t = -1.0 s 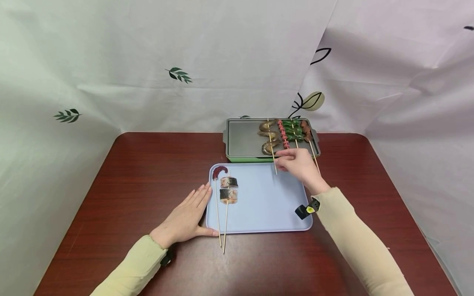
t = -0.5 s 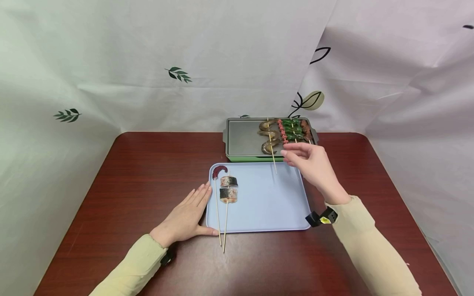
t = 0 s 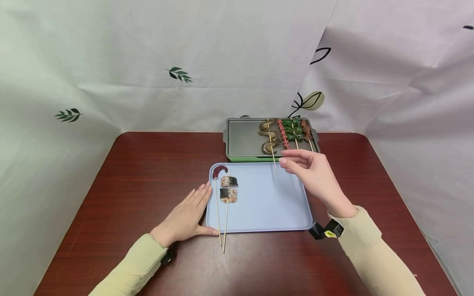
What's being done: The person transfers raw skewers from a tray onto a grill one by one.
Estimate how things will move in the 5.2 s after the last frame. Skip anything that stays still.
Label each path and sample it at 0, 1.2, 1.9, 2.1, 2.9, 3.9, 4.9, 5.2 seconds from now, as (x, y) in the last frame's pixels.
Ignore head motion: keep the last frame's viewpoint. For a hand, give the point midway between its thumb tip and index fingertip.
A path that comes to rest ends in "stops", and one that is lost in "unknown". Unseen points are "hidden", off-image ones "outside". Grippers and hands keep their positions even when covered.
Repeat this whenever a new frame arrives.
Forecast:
skewer of dark-skinned fish chunks: (228, 199) (228, 199) (228, 199) (228, 199) (228, 199) (239, 198) (241, 195) (242, 195)
right hand: (278, 158) (239, 204) (227, 218) (226, 218) (226, 217) (244, 219) (248, 221) (249, 222)

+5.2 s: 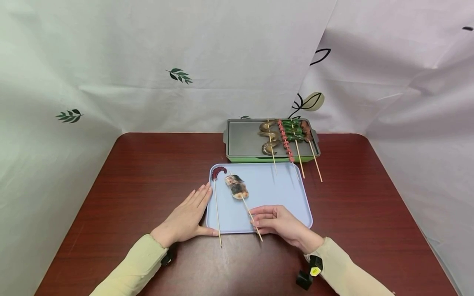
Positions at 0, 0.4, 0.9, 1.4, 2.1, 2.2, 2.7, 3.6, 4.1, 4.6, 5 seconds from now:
skewer of dark-skinned fish chunks: (242, 196) (240, 194) (242, 182) (251, 162) (256, 135) (254, 136) (253, 142) stops
right hand: (249, 222) (249, 223) (251, 215) (257, 193) (257, 158) (255, 158) (253, 159) (256, 152) (253, 153) (241, 171) (230, 190)

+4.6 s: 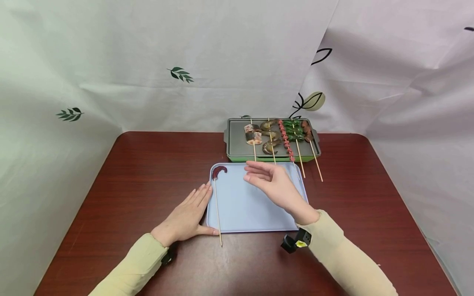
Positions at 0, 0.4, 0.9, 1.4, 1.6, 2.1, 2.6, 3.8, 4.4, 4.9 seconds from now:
red octopus tentacle skewer: (217, 197) (217, 197) (217, 197) (217, 197) (217, 197) (216, 198) (217, 197) (225, 162) (241, 132) hidden
right hand: (242, 171) (231, 190) (221, 210) (215, 220) (214, 221) (215, 223) (214, 221) (227, 192) (239, 154) unknown

